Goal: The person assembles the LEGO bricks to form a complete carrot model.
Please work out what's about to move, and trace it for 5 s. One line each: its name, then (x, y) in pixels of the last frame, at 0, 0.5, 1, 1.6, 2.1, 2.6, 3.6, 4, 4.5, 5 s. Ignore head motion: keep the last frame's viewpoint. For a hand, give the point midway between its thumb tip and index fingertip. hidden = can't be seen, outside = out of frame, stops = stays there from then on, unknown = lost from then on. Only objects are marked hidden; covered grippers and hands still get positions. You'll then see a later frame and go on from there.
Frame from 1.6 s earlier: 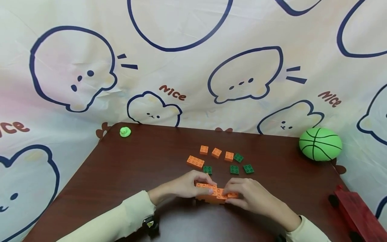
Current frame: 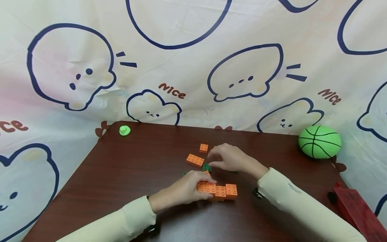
orange square LEGO brick: (198, 161) (198, 162) (207, 159) (221, 188) stops
right hand: (204, 163) (195, 166) (204, 162) (216, 190) (216, 192) (216, 193) (218, 197) stops

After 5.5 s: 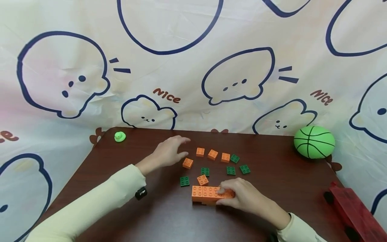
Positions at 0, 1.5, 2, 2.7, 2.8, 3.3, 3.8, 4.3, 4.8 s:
orange square LEGO brick: (187, 163) (196, 183) (201, 187) stops
left hand: (186, 149) (196, 184) (200, 189) (202, 191) (203, 191) (203, 187) stops

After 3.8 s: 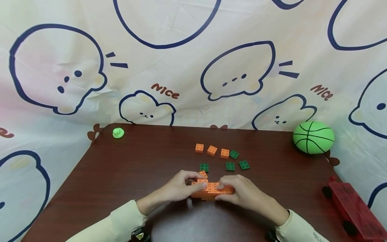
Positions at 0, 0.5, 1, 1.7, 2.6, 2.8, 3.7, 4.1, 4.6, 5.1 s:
orange square LEGO brick: (203, 175) (203, 175) (203, 175) (203, 175) (203, 175) (203, 175) (203, 175) (202, 172) (200, 168) (213, 160)
right hand: (214, 196) (214, 196) (215, 196) (214, 196) (215, 197) (213, 196) (194, 172) (193, 174) (193, 172) (207, 163)

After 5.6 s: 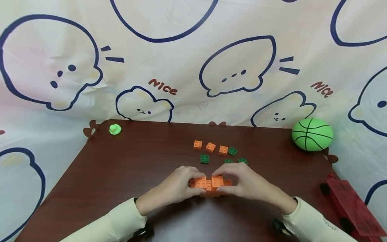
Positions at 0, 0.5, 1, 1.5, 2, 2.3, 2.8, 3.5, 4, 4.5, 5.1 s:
right hand: (211, 184) (206, 187) (207, 188) (208, 189) (210, 191) (210, 191) (208, 192) (209, 191) (208, 191) (211, 188) (214, 185)

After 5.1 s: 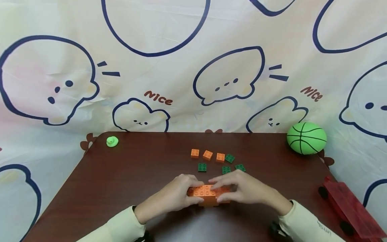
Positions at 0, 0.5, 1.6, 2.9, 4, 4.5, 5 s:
orange square LEGO brick: (221, 157) (221, 157) (222, 162) (220, 189) stops
right hand: (211, 192) (221, 157) (216, 167) (217, 200) (215, 199) stops

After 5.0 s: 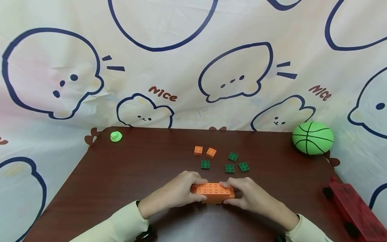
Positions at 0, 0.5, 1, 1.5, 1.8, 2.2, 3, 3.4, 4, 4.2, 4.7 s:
orange square LEGO brick: (198, 151) (198, 151) (198, 151) (198, 151) (199, 150) (197, 149) (207, 180) (208, 185) stops
left hand: (204, 191) (204, 191) (209, 182) (198, 145) (199, 151) (196, 150) (207, 181) (206, 188) stops
right hand: (218, 197) (217, 197) (219, 198) (216, 197) (217, 198) (216, 198) (217, 198) (216, 198) (214, 195) (211, 191) (210, 195)

